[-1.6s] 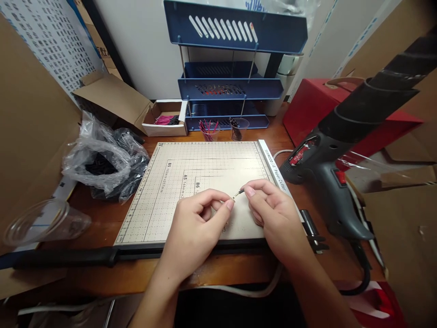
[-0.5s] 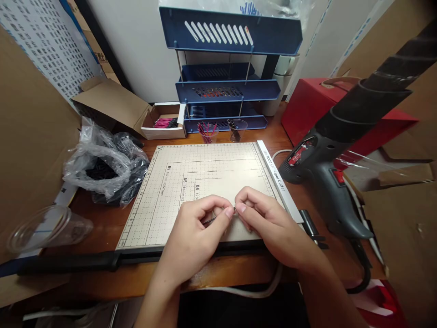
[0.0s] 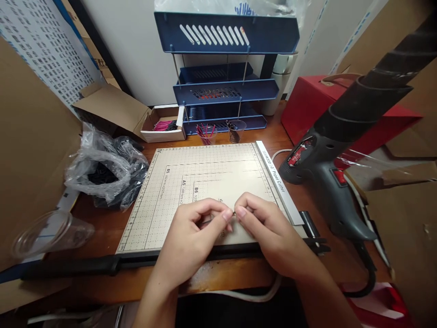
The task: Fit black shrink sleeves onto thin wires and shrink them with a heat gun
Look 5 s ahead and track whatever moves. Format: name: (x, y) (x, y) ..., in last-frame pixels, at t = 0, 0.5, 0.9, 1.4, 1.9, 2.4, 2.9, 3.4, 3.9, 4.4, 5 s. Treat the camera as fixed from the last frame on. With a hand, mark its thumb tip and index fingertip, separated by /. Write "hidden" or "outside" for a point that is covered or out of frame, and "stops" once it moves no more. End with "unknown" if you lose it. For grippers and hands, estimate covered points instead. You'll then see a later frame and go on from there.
thin black wire: (208, 221) (214, 206) (218, 205) (214, 215) (215, 211) (216, 210) (216, 210) (212, 213) (216, 205) stops
left hand: (231, 211)/(231, 225) (242, 195)/(237, 215) (244, 203)/(244, 228) (240, 207)/(236, 240) (238, 207)/(235, 239) (239, 204)/(237, 236) (240, 204)/(240, 236) (238, 205)/(233, 230) (240, 203)/(239, 215) (237, 201)/(238, 205) (237, 200)/(238, 203)
right hand: (234, 204)/(239, 227) (239, 197)/(247, 223) (240, 195)/(246, 219) (239, 200)/(244, 226) (240, 199)/(246, 225) (238, 199)/(249, 226) (239, 199)/(249, 226) (236, 199)/(247, 225) (241, 197)/(248, 223) (240, 196)/(240, 220) (242, 196)/(242, 219)

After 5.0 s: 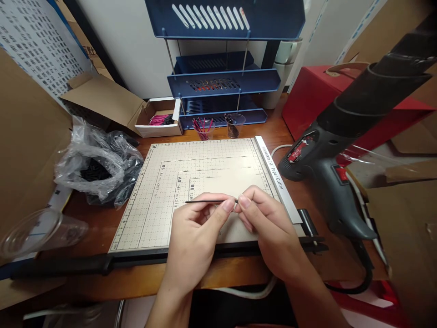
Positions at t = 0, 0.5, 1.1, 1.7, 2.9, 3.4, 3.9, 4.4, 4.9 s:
thin black wire: (210, 200) (213, 199) (216, 196) (211, 200) (205, 211) (208, 208) (213, 202) (215, 201) (211, 202)
left hand: (234, 199)/(235, 202) (227, 196)/(229, 201) (210, 185)/(222, 192) (224, 188)/(227, 200) (231, 199)/(230, 228) (226, 199)/(224, 225) (221, 195)/(219, 222) (215, 194)/(208, 221) (214, 191)/(216, 232)

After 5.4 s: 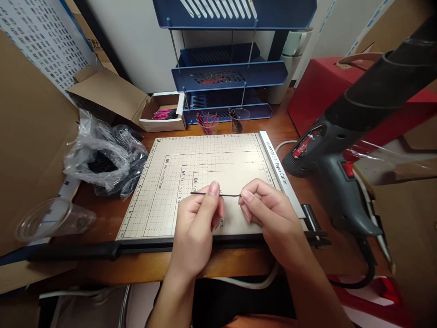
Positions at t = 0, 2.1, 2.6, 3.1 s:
thin black wire: (216, 194) (218, 190) (215, 193) (220, 186)

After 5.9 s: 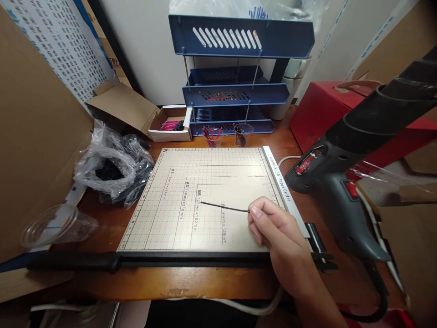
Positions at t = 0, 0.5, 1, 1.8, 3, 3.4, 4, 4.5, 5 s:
thin black wire: (225, 207) (219, 207) (228, 199) (224, 205) (221, 211) (221, 211) (219, 216) stops
right hand: (248, 203)/(251, 230) (244, 201)/(249, 229) (252, 198)/(252, 224) (248, 202)/(249, 232) (246, 208)/(244, 231) (246, 206)/(245, 229) (247, 210)/(244, 237) (245, 211)/(245, 240) (245, 209)/(247, 241)

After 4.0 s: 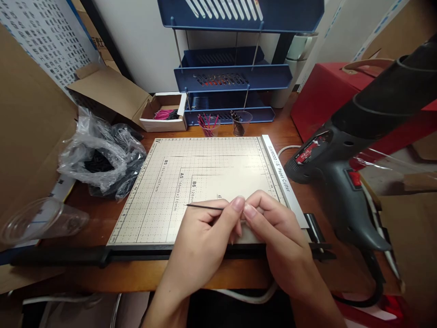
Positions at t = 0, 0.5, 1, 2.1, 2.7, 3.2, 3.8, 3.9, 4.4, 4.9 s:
thin black wire: (213, 209) (212, 209) (211, 211) (218, 204) (217, 202) (218, 201) (217, 201) (218, 201) stops
left hand: (246, 198)/(237, 239) (242, 199)/(236, 241) (239, 208)/(238, 239) (211, 191)/(209, 232) (206, 184)/(203, 229) (215, 186)/(208, 230) (217, 188)/(208, 228) (214, 185)/(209, 226) (217, 185)/(209, 223) (202, 173)/(220, 221)
right hand: (243, 202)/(240, 229) (242, 203)/(241, 233) (241, 201)/(243, 233) (245, 197)/(251, 226) (244, 199)/(246, 224) stops

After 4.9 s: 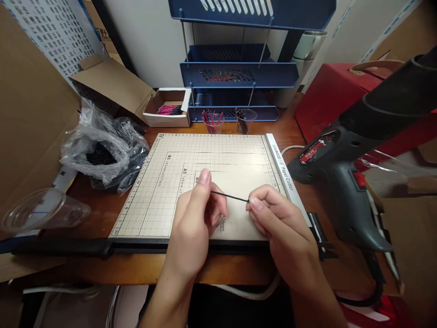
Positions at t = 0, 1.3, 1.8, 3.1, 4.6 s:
left hand: (208, 168)/(224, 216) (231, 190)/(232, 220) (229, 189)/(231, 222) (223, 184)/(226, 218) (238, 194)/(237, 221)
right hand: (248, 195)/(248, 217) (248, 195)/(249, 218) (248, 196)/(249, 220) (247, 195)/(247, 217) (242, 203)/(243, 223)

